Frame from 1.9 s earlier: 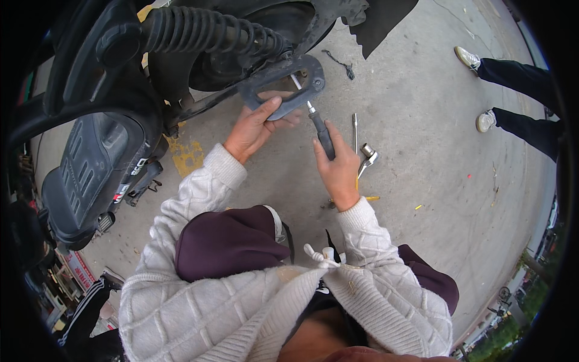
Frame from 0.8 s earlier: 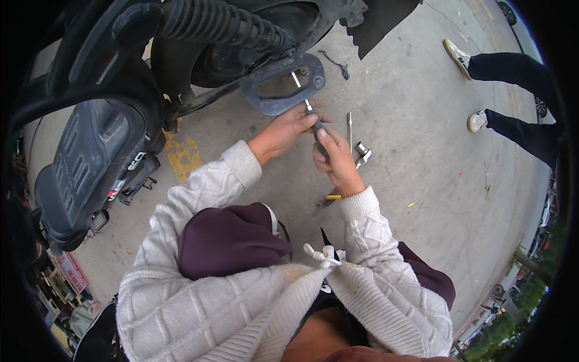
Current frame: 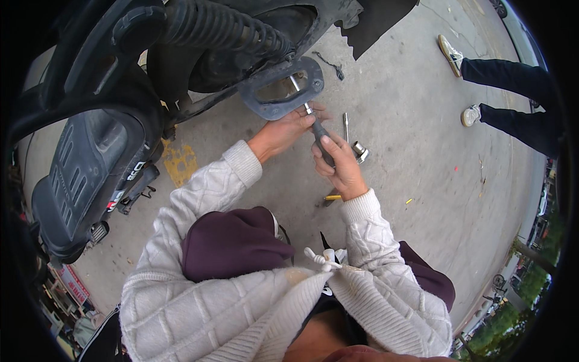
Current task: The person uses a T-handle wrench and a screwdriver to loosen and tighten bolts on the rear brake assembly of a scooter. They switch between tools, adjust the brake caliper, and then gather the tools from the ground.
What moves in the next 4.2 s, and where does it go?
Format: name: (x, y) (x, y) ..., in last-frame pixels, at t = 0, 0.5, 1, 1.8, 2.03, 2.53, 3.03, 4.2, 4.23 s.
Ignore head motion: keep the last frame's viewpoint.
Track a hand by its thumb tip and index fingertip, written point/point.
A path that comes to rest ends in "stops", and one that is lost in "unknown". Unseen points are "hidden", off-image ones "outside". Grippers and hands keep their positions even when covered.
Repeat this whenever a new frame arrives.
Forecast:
screwdriver with dark grey handle: (314, 121) (318, 120) (316, 120) (313, 116) (311, 114) (309, 114) (303, 113) stops
left hand: (314, 116)/(322, 106) (319, 112)/(328, 104) (318, 114)/(324, 110) (315, 143)/(312, 143) (328, 73)/(322, 62) (307, 17)/(286, 16) (302, 17)/(281, 18) (292, 14)/(268, 10) (292, 14)/(268, 9)
right hand: (323, 140)/(321, 128) (335, 130)/(316, 132) (332, 135)/(317, 139) (314, 141)/(327, 119) (312, 139)/(322, 116) (308, 134)/(320, 107) (310, 130)/(300, 110) (310, 124)/(294, 108) (311, 123)/(293, 109)

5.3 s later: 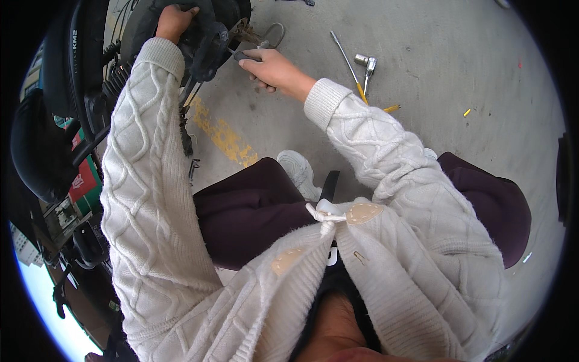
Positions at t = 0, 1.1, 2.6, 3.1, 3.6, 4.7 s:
screwdriver with dark grey handle: (242, 56) (238, 60) (322, 125) (314, 123) stops
yellow T-handle socket wrench: (356, 81) (356, 81) (361, 83) (331, 76) (293, 72) (289, 70)
left hand: (196, 8)/(185, 13) (246, 65)/(256, 57) (330, 128)/(321, 123) (267, 60)/(278, 58) (222, 37)/(224, 31) (276, 79)/(295, 79)
right hand: (244, 65)/(242, 60) (249, 79)/(266, 67) (361, 116)/(358, 95) (340, 102)/(331, 96) (298, 102)/(301, 87) (296, 89)/(285, 91)

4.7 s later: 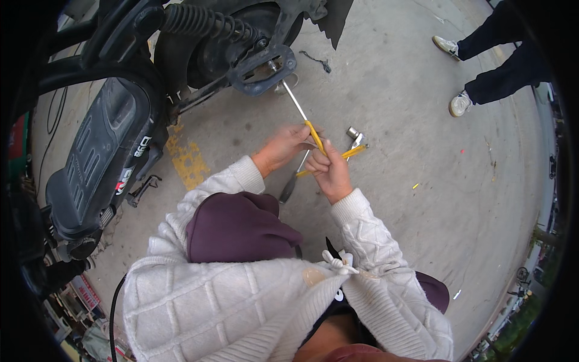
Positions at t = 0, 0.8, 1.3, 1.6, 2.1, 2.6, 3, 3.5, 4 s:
left hand: (307, 126)/(318, 132) (314, 128)/(319, 135) (315, 126)/(318, 136) (313, 123)/(317, 131) (313, 118)/(319, 129) (316, 122)/(321, 136) (315, 117)/(321, 131) (313, 115)/(317, 126) (313, 130)/(308, 122)
right hand: (325, 141)/(310, 140) (335, 155)/(319, 157) (338, 159)/(325, 159) (330, 164)/(317, 169) (336, 155)/(330, 159) (334, 157)/(334, 157) (348, 151)/(321, 159) (313, 156)/(324, 135) (317, 151)/(316, 142)

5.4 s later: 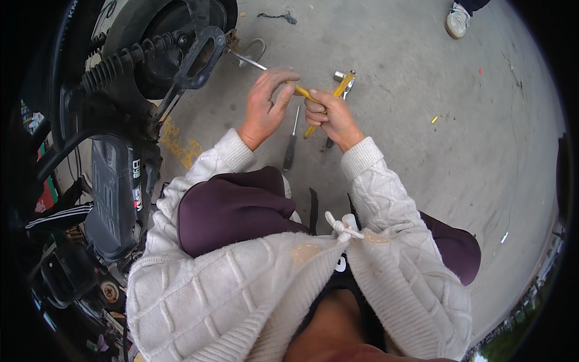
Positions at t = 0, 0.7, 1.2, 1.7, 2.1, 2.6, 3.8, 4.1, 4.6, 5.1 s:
screwdriver with dark grey handle: (293, 138) (291, 129) (219, 73) (294, 89) (268, 123) (326, 222) outside outside outside outside
yellow T-handle socket wrench: (291, 86) (363, 110) (441, 155) (441, 202) (439, 224) (426, 235) hidden hidden hidden outside
chrome ratchet wrench with socket: (345, 94) (344, 104) (418, 160) hidden hidden hidden hidden (533, 258) outside outside
left hand: (296, 84)/(293, 76) (295, 141)/(289, 140) (193, 88)/(240, 97) (284, 101)/(301, 112) (267, 140)/(295, 150) (337, 252)/(352, 250) outside outside outside outside
right hand: (314, 90)/(315, 102) (330, 123)/(344, 124) (428, 174)/(428, 172) (402, 216)/(406, 219) (411, 243)/(413, 244) (416, 245)/(418, 243) unknown

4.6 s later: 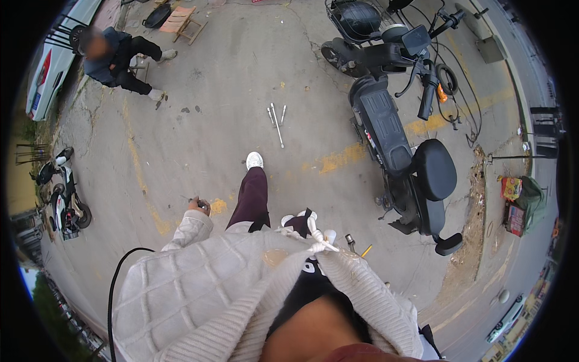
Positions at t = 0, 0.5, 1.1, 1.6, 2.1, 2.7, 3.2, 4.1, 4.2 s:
screwdriver with dark grey handle: (199, 203) (165, 169) (148, 169) (182, 62) (206, 31) (230, 17) (241, 24) outside outside
yellow T-handle socket wrench: (365, 252) (331, 205) (328, 157) (322, 109) (306, 19) outside outside outside outside
chrome ratchet wrench with socket: (353, 247) (321, 191) (309, 152) (302, 73) (294, 15) outside outside outside outside
left hand: (195, 197)/(197, 201) (164, 160)/(164, 164) (144, 163)/(144, 165) (179, 55)/(180, 55) (208, 25)/(208, 26) (232, 13)/(232, 14) (241, 20)/(242, 22) outside/(240, 0) outside
right hand: (354, 253)/(350, 256) (329, 202)/(328, 205) (317, 160)/(316, 163) (310, 113)/(309, 118) (299, 29)/(301, 34) (271, 1)/(277, 3) (261, 8)/(258, 7) outside outside

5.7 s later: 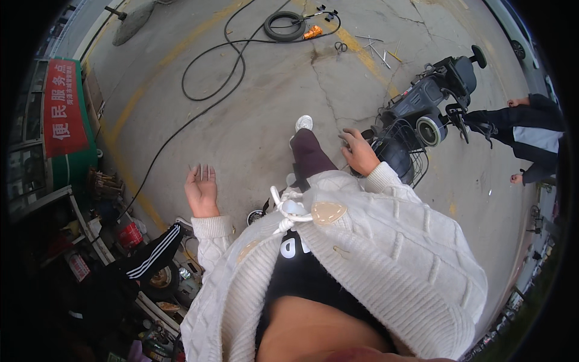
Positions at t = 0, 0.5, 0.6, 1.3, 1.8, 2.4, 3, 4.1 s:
left hand: (198, 172)/(194, 167) (183, 83)/(185, 86) (198, 61)/(200, 65) outside outside outside outside/(413, 1) (398, 48)/(401, 50)
right hand: (346, 149)/(344, 137) (345, 58)/(345, 51) (355, 53)/(356, 48) (395, 31)/(398, 32) (426, 19)/(427, 20) (429, 20)/(431, 25) outside (374, 48)/(372, 49)

